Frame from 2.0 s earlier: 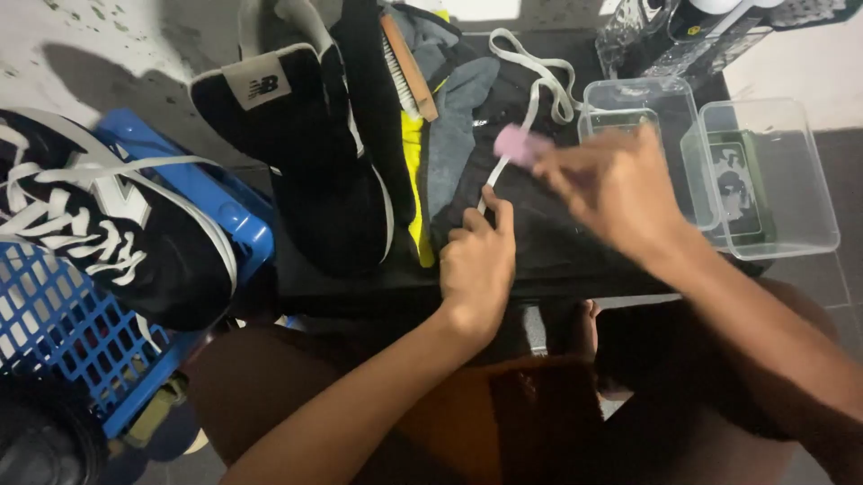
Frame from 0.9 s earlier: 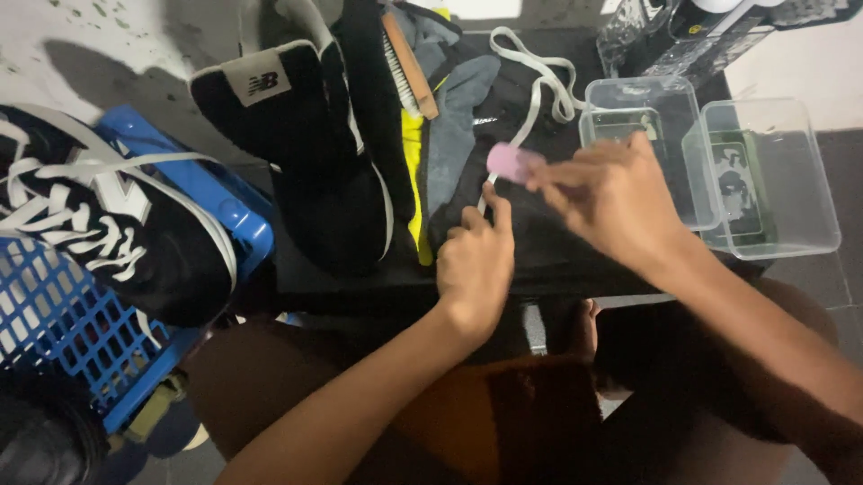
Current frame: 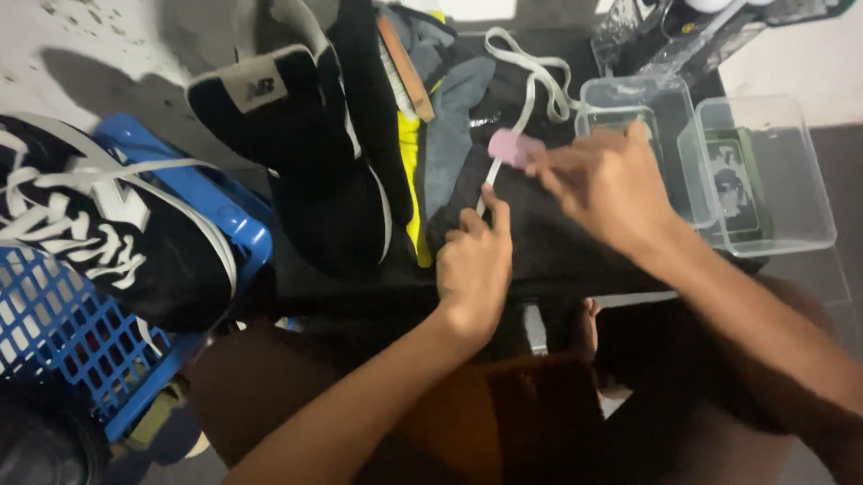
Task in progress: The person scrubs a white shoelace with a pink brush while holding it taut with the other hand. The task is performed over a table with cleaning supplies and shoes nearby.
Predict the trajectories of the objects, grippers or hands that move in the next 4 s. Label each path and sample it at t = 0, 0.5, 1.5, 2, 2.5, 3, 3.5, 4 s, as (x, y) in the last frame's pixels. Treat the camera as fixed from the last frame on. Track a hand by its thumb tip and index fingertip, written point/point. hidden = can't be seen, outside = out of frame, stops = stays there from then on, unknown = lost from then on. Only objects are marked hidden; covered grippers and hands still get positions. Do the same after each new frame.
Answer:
pink brush: (519, 150) (517, 153) (525, 141) (504, 178) (530, 139) (512, 173) (522, 148) (511, 165)
right hand: (535, 169)/(540, 175) (539, 176)/(542, 179) (548, 163)/(547, 160) (537, 203)/(533, 201) (552, 162)/(551, 159) (538, 197)/(538, 193) (546, 177)/(549, 173) (539, 193)/(539, 186)

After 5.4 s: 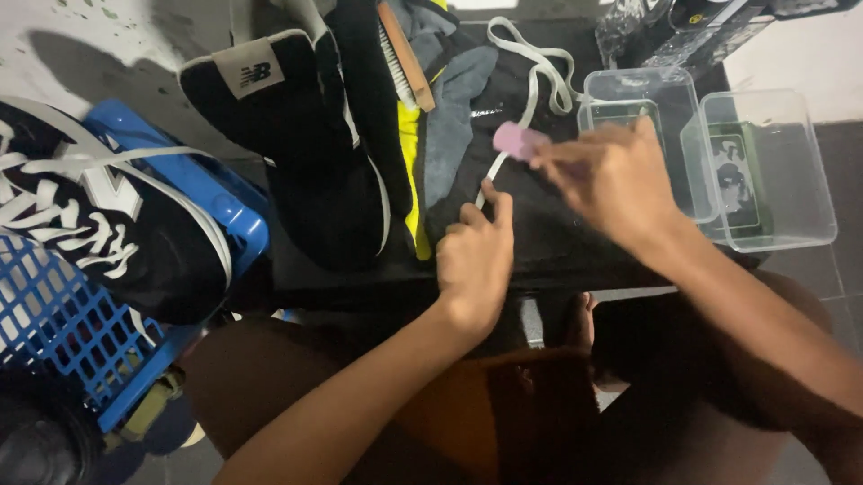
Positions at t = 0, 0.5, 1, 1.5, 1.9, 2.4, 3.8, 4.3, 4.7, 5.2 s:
pink brush: (522, 143) (519, 143) (516, 156) (627, 126) (519, 166) (522, 139) (508, 164) (528, 132) (534, 122) (509, 166)
right hand: (550, 166)/(547, 165) (543, 163)/(544, 165) (548, 183)/(544, 177) (631, 143)/(643, 131) (538, 188)/(534, 170) (541, 157)/(539, 149) (539, 190)/(539, 188) (552, 156)/(554, 152) (556, 150)/(553, 145) (540, 188)/(535, 185)

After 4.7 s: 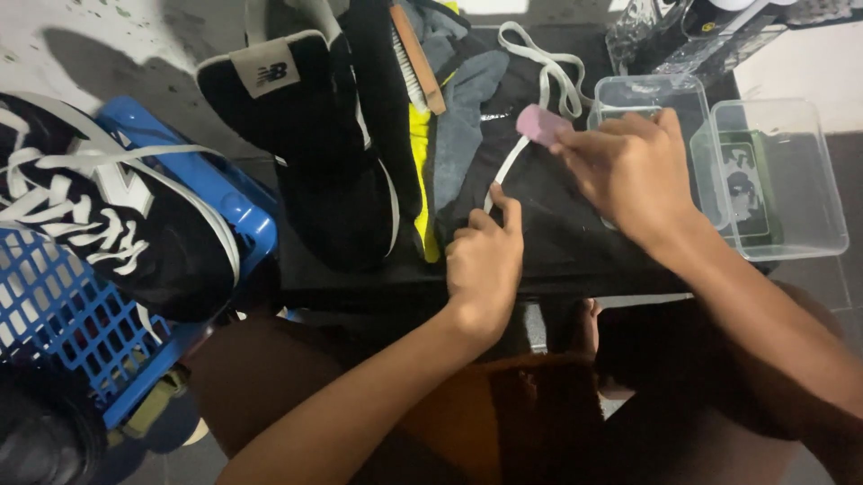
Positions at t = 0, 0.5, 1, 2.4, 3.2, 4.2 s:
pink brush: (545, 127) (519, 170) (542, 134) (561, 142) (525, 161) (542, 137)
left hand: (481, 234)/(496, 196) (479, 236)/(494, 197) (480, 235)/(495, 196) (497, 225)/(494, 181) (486, 224)/(494, 187) (488, 223)/(493, 190)
right hand: (566, 155)/(564, 150) (549, 193)/(544, 190) (562, 155)/(566, 151) (594, 155)/(580, 158) (551, 191)/(553, 187) (565, 170)/(562, 165)

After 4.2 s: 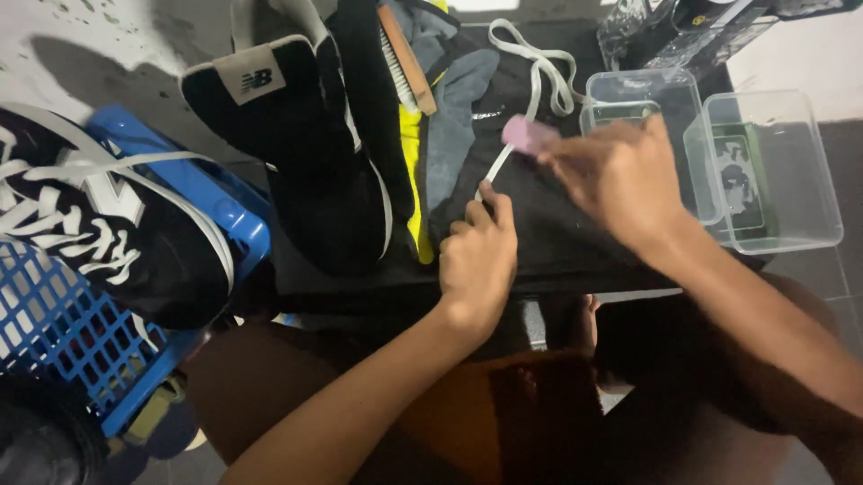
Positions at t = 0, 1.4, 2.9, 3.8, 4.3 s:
pink brush: (533, 136) (523, 146) (529, 140) (522, 145) (516, 161)
right hand: (556, 169)/(553, 164) (548, 171)/(551, 177) (551, 168)/(551, 163) (551, 172)/(549, 168) (545, 187)/(541, 188)

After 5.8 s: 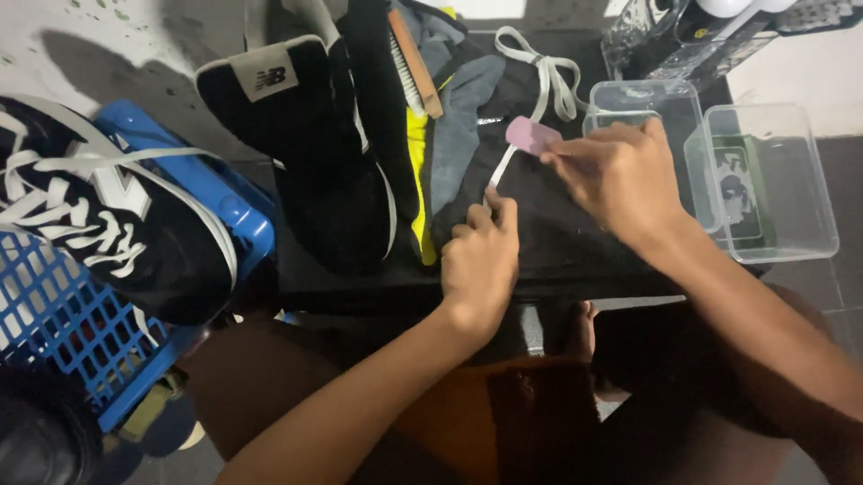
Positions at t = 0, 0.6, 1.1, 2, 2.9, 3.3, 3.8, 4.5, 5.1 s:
pink brush: (535, 137) (518, 162) (529, 147) (526, 146) (646, 111) (630, 132) (520, 168) (530, 147) (513, 170)
right hand: (556, 164)/(555, 160) (549, 185)/(546, 186) (552, 179)/(553, 174) (550, 166)/(549, 166) (651, 134)/(663, 120) (635, 146)/(650, 137) (546, 187)/(540, 175) (558, 176)/(556, 171) (549, 196)/(546, 194)

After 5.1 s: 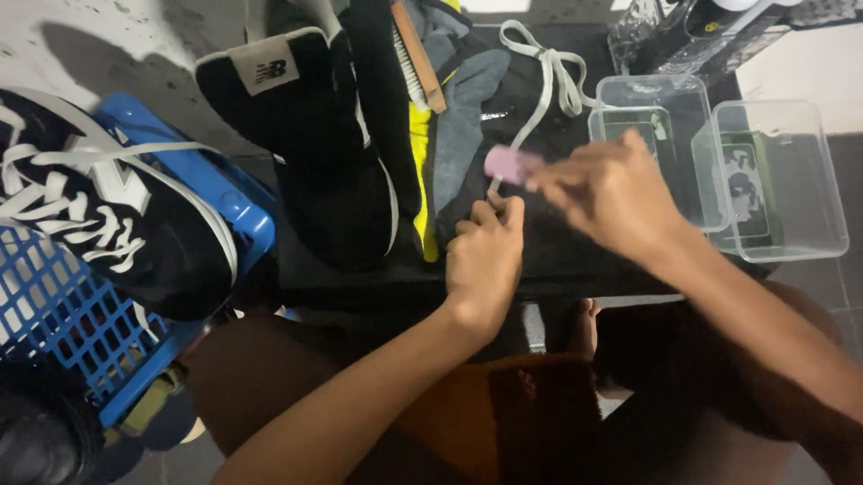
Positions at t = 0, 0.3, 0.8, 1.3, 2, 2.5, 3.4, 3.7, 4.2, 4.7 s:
pink brush: (515, 167) (515, 168) (538, 133) (513, 170) (516, 170) (546, 135) (529, 153) (522, 165) (533, 138) (520, 166)
right hand: (551, 193)/(548, 191) (545, 194)/(544, 192) (560, 160)/(558, 155) (547, 197)/(544, 194) (548, 198)/(542, 189) (565, 154)/(566, 144) (553, 161)/(548, 156) (547, 182)/(547, 165) (556, 165)/(558, 164) (551, 191)/(551, 189)

